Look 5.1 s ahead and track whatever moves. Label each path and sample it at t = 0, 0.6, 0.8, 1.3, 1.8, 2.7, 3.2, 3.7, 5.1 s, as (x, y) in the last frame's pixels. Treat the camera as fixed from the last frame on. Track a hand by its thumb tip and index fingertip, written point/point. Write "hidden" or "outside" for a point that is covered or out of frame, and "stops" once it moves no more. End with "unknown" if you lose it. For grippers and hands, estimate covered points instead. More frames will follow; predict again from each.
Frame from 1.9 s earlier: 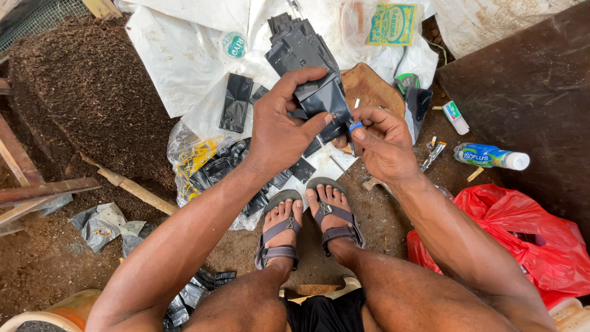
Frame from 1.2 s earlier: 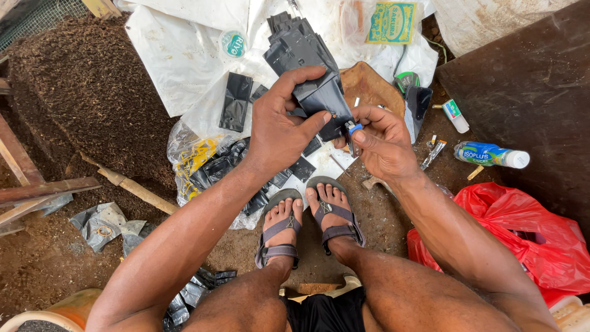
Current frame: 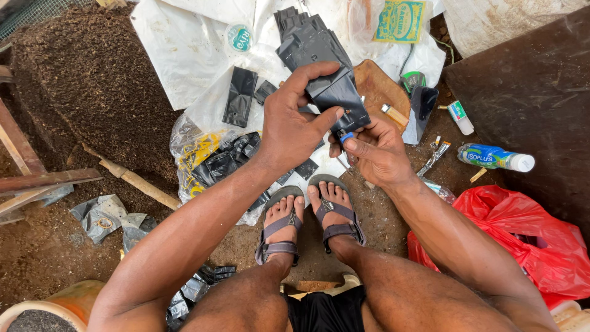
bunch of black plastic polybags: (327, 79) (323, 80) (328, 89) (321, 92) (323, 95) (320, 73) (321, 71) (323, 74) (321, 76)
small blue stapler: (346, 137) (354, 137) (383, 133) (378, 130) (386, 125) (351, 133) (351, 130) (352, 130) (361, 122)
left hand: (338, 110)/(334, 66) (336, 112)/(328, 69) (324, 119)/(333, 69) (311, 87)/(283, 44) (325, 102)/(324, 85) (330, 105)/(325, 64) (333, 105)/(328, 64) (334, 108)/(330, 69) (334, 111)/(329, 72)
right hand: (350, 143)/(342, 126) (354, 149)/(346, 122) (355, 132)/(352, 124) (347, 125)/(357, 128) (361, 119)/(361, 126) (351, 141)/(342, 114) (351, 139)/(343, 115) (352, 138)/(344, 115) (363, 129)/(357, 113)

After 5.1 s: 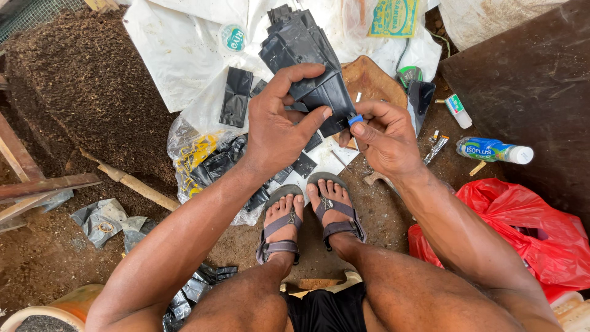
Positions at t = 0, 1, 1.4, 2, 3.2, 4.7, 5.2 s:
bunch of black plastic polybags: (313, 76) (319, 77) (319, 77) (317, 83) (301, 72) (316, 75) (311, 74)
small blue stapler: (355, 120) (340, 134) (338, 130) (376, 119) (348, 130) (346, 128) (355, 122)
left hand: (327, 110)/(320, 71) (331, 107)/(323, 69) (330, 111)/(322, 74) (309, 86)/(309, 97) (318, 97)/(303, 51) (333, 110)/(323, 64) (327, 109)/(318, 64)
right hand: (358, 127)/(351, 111) (344, 140)/(335, 125) (341, 137)/(334, 122) (333, 131)/(350, 113) (352, 136)/(331, 118) (348, 138)/(340, 117) (359, 132)/(350, 112)

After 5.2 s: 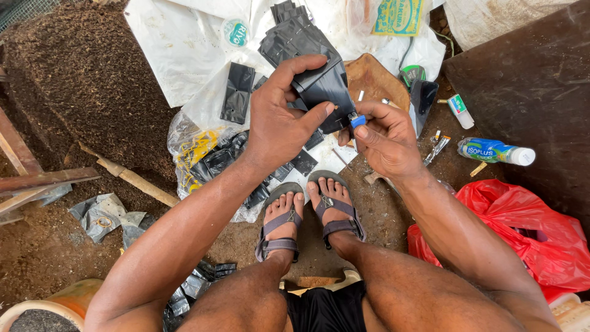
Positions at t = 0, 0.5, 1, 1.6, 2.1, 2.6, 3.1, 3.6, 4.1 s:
bunch of black plastic polybags: (314, 71) (313, 72) (317, 75) (323, 82) (314, 92) (317, 96) (305, 74) (318, 76) (319, 76)
small blue stapler: (357, 121) (356, 124) (338, 135) (372, 128) (371, 125) (385, 120) (342, 130) stops
left hand: (330, 107)/(322, 61) (330, 106)/(322, 61) (332, 104)/(323, 61) (314, 111)/(323, 70) (300, 81)/(260, 32) (299, 88)/(313, 71) (318, 97)/(299, 50) (329, 105)/(314, 58) (331, 105)/(316, 59)
right hand: (361, 131)/(352, 110) (361, 134)/(349, 113) (344, 144)/(333, 125) (346, 146)/(343, 104) (339, 126)/(350, 129) (354, 119)/(352, 121) (344, 137)/(333, 122) (342, 139)/(335, 111) (344, 135)/(339, 113)

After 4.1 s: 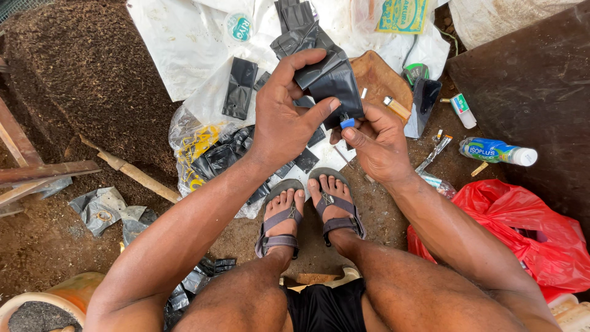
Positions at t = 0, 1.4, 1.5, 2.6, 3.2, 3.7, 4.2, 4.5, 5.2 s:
bunch of black plastic polybags: (324, 73) (327, 72) (328, 74) (326, 76) (326, 89) (322, 101) (308, 70) (308, 69) (320, 70)
small blue stapler: (347, 123) (350, 127) (344, 129) (363, 129) (379, 122) (380, 124) (357, 123) (345, 127) (346, 125)
left hand: (336, 102)/(322, 55) (338, 100)/(322, 55) (338, 101)/(323, 57) (336, 102)/(321, 60) (314, 82)/(321, 88) (304, 88)/(320, 83) (323, 96)/(310, 51) (325, 94)/(310, 51) (335, 103)/(323, 58)
right hand: (347, 133)/(343, 110) (351, 137)/(344, 115) (349, 139)/(342, 119) (346, 141)/(342, 116) (338, 127)/(354, 117) (350, 114)/(356, 112) (361, 130)/(346, 110) (347, 136)/(341, 116) (345, 135)/(342, 109)

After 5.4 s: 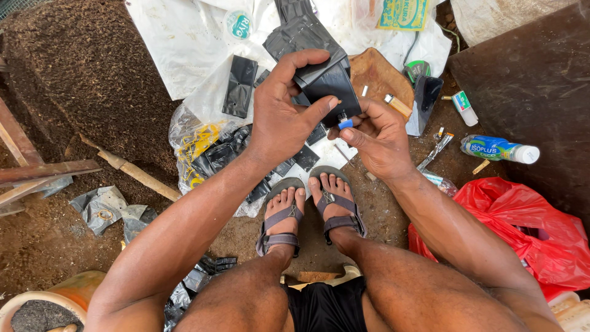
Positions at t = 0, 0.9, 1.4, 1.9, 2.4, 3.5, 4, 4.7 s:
bunch of black plastic polybags: (319, 69) (316, 69) (318, 70) (322, 72) (323, 73) (322, 90) (318, 81) (319, 66)
small blue stapler: (345, 124) (358, 118) (358, 114) (341, 131) (338, 125) (370, 121) (382, 114) (349, 122)
left hand: (335, 102)/(324, 56) (333, 102)/(322, 56) (332, 105)/(324, 60) (339, 99)/(327, 57) (339, 102)/(327, 62) (305, 76)/(321, 63) (329, 103)/(320, 60) (333, 97)/(324, 46)
right hand: (344, 134)/(341, 108) (361, 127)/(354, 105) (359, 126)/(356, 106) (344, 140)/(339, 117) (341, 134)/(338, 115) (342, 121)/(350, 122) (347, 124)/(356, 107) (350, 133)/(343, 107)

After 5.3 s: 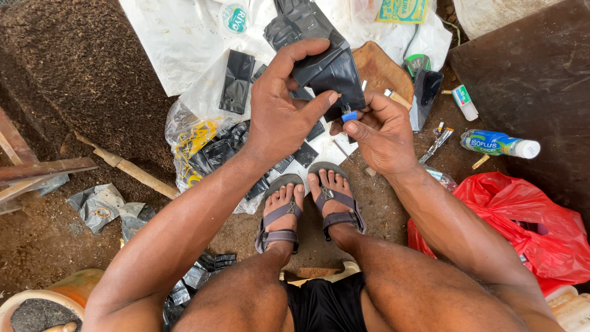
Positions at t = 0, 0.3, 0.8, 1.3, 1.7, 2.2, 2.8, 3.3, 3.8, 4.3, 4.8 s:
bunch of black plastic polybags: (320, 61) (321, 61) (318, 66) (319, 66) (322, 67) (326, 67) (330, 76) (319, 77) (319, 78) (317, 72) (313, 64)
small blue stapler: (349, 116) (350, 114) (359, 112) (361, 108) (353, 120) (342, 125) (384, 123) (379, 116) (390, 119) (383, 113) (347, 120)
left hand: (334, 95)/(324, 44) (334, 96)/(325, 45) (329, 95)/(320, 46) (331, 96)/(323, 47) (331, 94)/(320, 46) (337, 96)/(326, 49) (317, 108)/(323, 59) (307, 76)/(284, 32) (311, 83)/(319, 64) (327, 94)/(317, 49) (325, 94)/(316, 42)
right hand: (350, 126)/(344, 102) (350, 125)/(346, 103) (360, 122)/(353, 100) (363, 119)/(360, 98) (356, 130)/(347, 104) (346, 133)/(342, 112) (344, 121)/(345, 113) (340, 116)/(353, 113) (354, 108)/(357, 111) (355, 117)/(355, 110) (348, 130)/(341, 107)

